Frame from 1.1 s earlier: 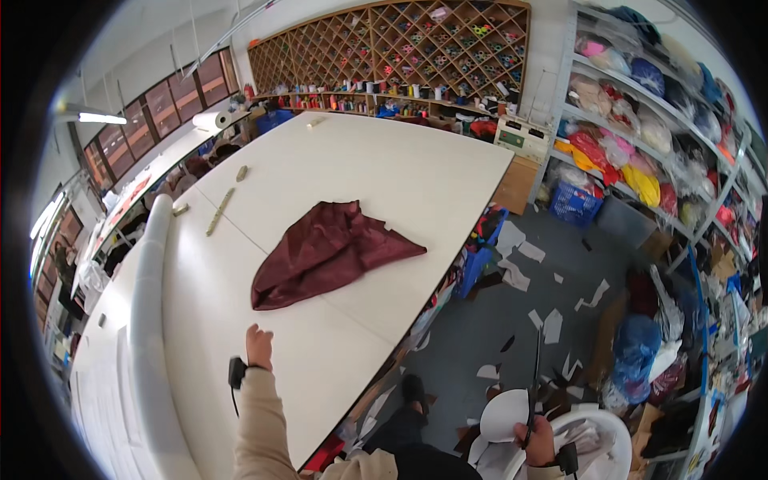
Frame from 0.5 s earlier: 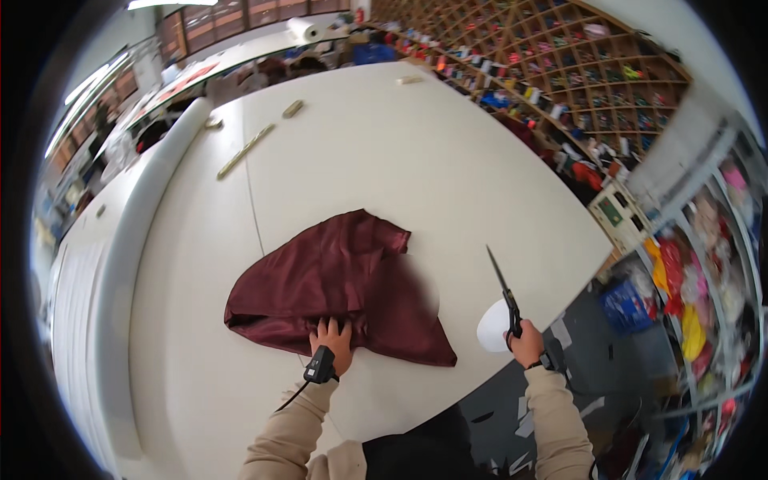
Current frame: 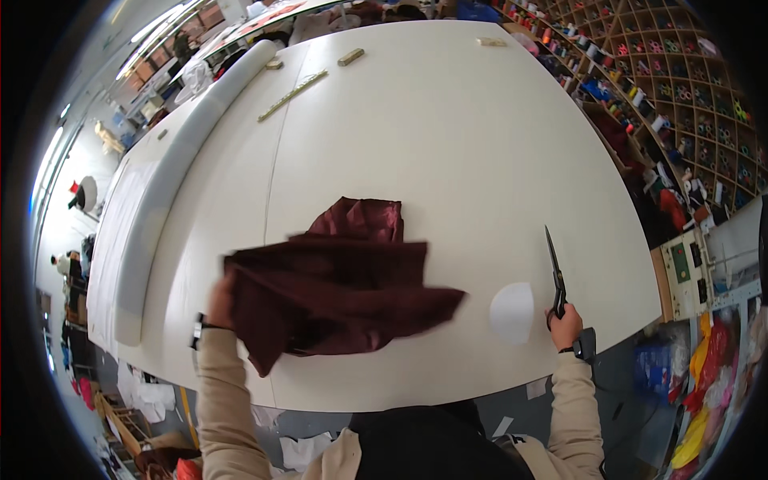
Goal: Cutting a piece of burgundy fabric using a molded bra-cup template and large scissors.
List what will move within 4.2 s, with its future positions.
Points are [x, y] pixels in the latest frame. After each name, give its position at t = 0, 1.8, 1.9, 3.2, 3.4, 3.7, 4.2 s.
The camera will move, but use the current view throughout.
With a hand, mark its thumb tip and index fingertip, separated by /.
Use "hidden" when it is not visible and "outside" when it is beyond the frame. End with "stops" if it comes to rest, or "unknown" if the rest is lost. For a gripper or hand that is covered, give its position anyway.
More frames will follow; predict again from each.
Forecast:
large burgundy satin fabric: [330, 290] [276, 297] [277, 310] [281, 310] [314, 267] [316, 252] [317, 255]
left hand: [230, 274]/[244, 272] [194, 342]/[200, 329] [208, 363]/[213, 352] [200, 337]/[204, 340] [184, 274]/[186, 264] [308, 316]/[292, 291] [291, 335]/[283, 331]
right hand: [547, 310]/[558, 312] [413, 362]/[413, 338] [414, 367]/[418, 339] [361, 357]/[366, 350] [444, 171]/[437, 172] [395, 311]/[414, 278] [418, 291]/[418, 276]

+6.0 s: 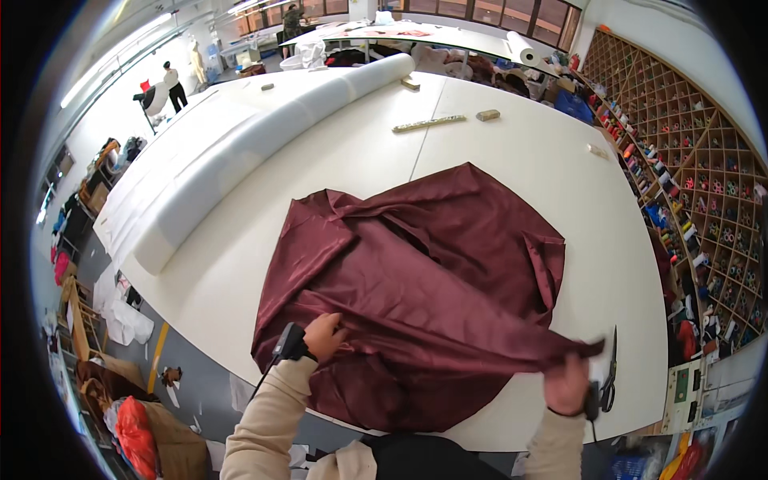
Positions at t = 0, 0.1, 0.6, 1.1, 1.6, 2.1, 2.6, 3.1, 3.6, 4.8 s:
large burgundy satin fabric: [408, 294] [411, 300] [426, 318] [475, 325] [543, 353] [534, 313] [441, 271] [484, 278] [509, 304] [504, 317]
large black scissors: [612, 374] [612, 374] [612, 374] [612, 374] [612, 374] [612, 374] [627, 362] [658, 357] stops
white molded bra-cup template: [596, 370] [596, 370] [596, 370] [596, 370] [596, 370] [596, 370] [596, 370] [603, 372] [639, 376] [652, 351]
left hand: [342, 330]/[339, 316] [354, 313]/[358, 317] [382, 381]/[373, 368] [474, 313]/[468, 312] [646, 272]/[647, 276] [568, 362]/[555, 359] [479, 321]/[474, 310] [515, 345]/[520, 310] [548, 427]/[550, 391] [557, 386]/[547, 368]
right hand: [557, 348]/[556, 335] [606, 422]/[596, 407] outside [595, 468]/[600, 457] [591, 462]/[595, 446] [587, 415]/[576, 405] [594, 402]/[603, 387] [577, 391]/[593, 376] [622, 392]/[627, 380] [648, 349]/[650, 340]

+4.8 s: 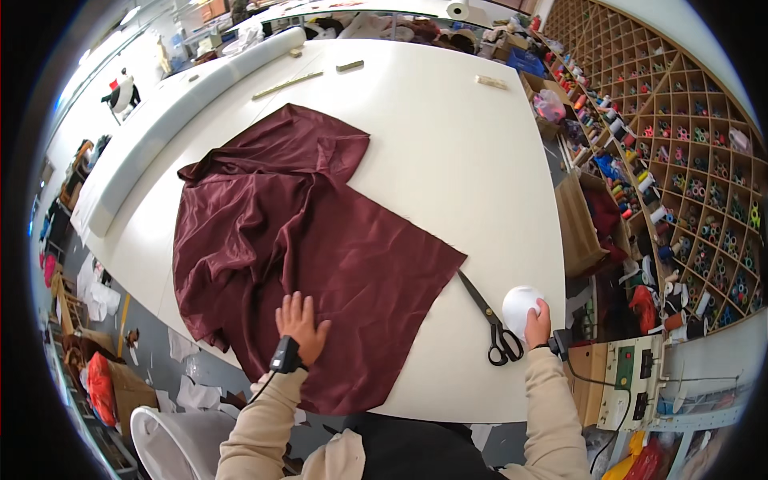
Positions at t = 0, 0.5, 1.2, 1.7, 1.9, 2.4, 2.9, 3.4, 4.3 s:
large burgundy satin fabric: [294, 246] [306, 243] [316, 258] [308, 271] [314, 266] [322, 255] [322, 255] [322, 255] [323, 240]
large black scissors: [492, 318] [489, 326] [529, 316] [531, 300] stops
white molded bra-cup template: [521, 311] [517, 320] [548, 320] [432, 293] [423, 288] [428, 318] [432, 302] [423, 301] [414, 299]
left hand: [327, 323]/[307, 297] [420, 260]/[406, 232] [333, 356]/[306, 331] [326, 383]/[294, 362] [328, 383]/[295, 361] [376, 356]/[367, 329] [408, 331]/[412, 305] [390, 332]/[377, 303] [386, 265]/[377, 241]
right hand: [529, 309]/[536, 297] [502, 341]/[524, 321] [529, 334]/[550, 318] [450, 302]/[457, 263] [440, 300]/[441, 275] [444, 293]/[431, 294] [439, 327]/[441, 304] [428, 323]/[435, 300] [420, 323]/[429, 297]

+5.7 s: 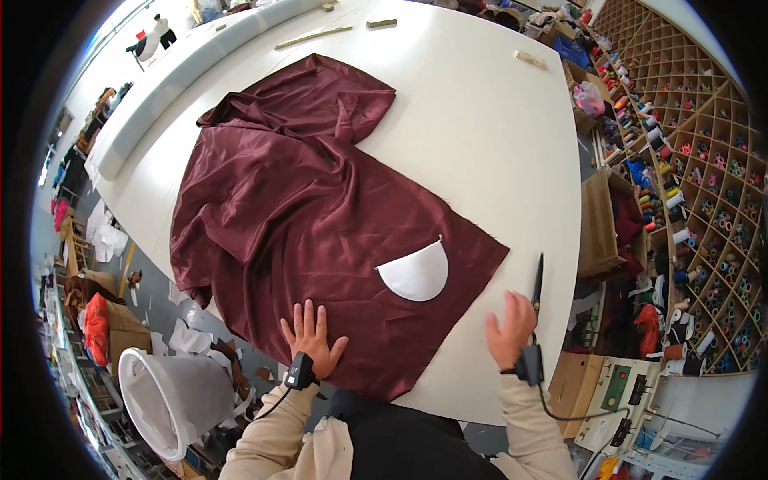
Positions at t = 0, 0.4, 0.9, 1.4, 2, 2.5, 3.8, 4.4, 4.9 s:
large black scissors: [536, 302] [536, 313] [536, 310] [536, 310] [536, 310] [536, 310] [536, 310] [533, 313] [532, 321]
white molded bra-cup template: [415, 271] [415, 271] [412, 267] [408, 261] [438, 255] [427, 257] [418, 269] [432, 266] [432, 266]
left hand: [344, 339]/[320, 308] [348, 333]/[326, 302] [386, 308]/[375, 276] unknown
right hand: [490, 317]/[508, 295] [512, 356]/[530, 341] [408, 315]/[417, 283] [392, 294]/[402, 258] [421, 278]/[434, 250] [413, 283]/[425, 254] [419, 249]/[424, 246] [523, 344]/[536, 332] [515, 351]/[524, 349]

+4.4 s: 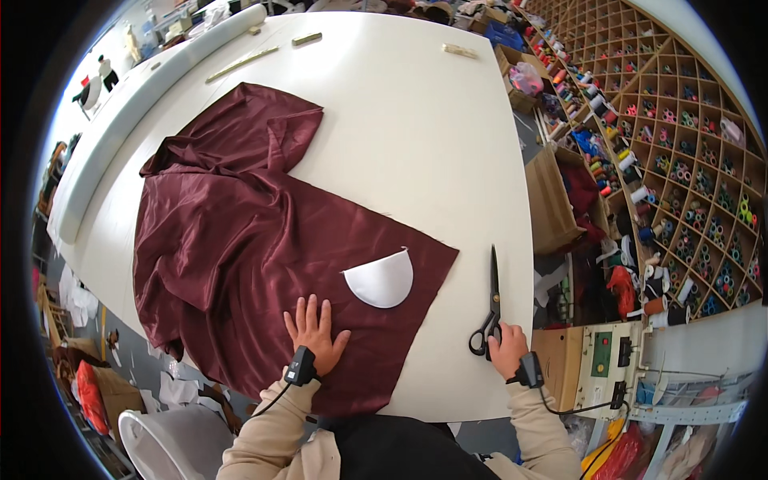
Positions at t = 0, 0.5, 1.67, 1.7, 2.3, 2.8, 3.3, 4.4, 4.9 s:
large black scissors: [494, 305] [495, 313] [426, 386] [426, 386] [405, 379] [386, 371] [360, 352] [332, 302] [327, 265]
left hand: [345, 333]/[324, 303] [351, 380]/[330, 351] stops
right hand: [492, 336]/[502, 322] [485, 344]/[494, 340] [449, 419]/[460, 410] [449, 419]/[460, 410] [424, 410]/[439, 412] [395, 401]/[411, 407] [364, 384]/[378, 396] [331, 318]/[334, 349] [325, 272]/[327, 301]

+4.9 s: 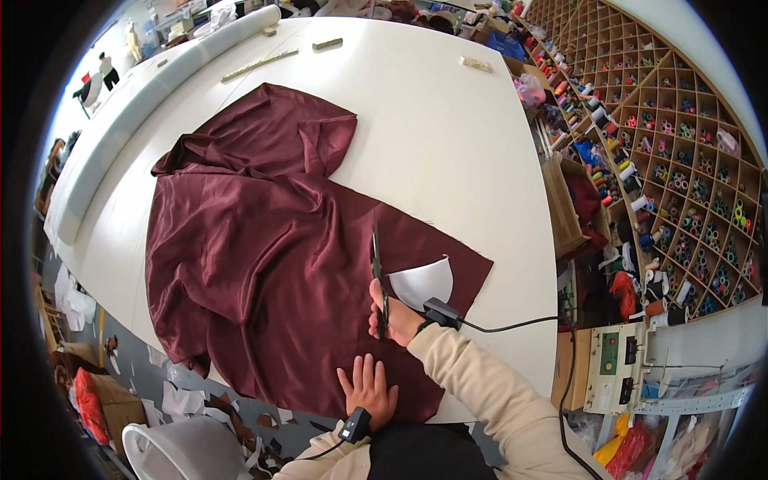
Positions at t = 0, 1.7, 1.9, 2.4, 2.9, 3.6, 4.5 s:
large black scissors: [378, 274] [500, 381] [489, 352] [490, 324] [488, 312] [516, 299] [526, 337]
white molded bra-cup template: [424, 283] [427, 282] [430, 283] [431, 285] [431, 287] [435, 291] [438, 294]
left hand: [394, 388]/[377, 363] [452, 310]/[442, 281] [453, 310]/[445, 282] unknown
right hand: [374, 281]/[372, 310] [506, 409]/[502, 418] [491, 379]/[486, 394] [490, 348]/[486, 368] [487, 336]/[483, 356] [522, 320]/[518, 341] [548, 353]/[552, 364]

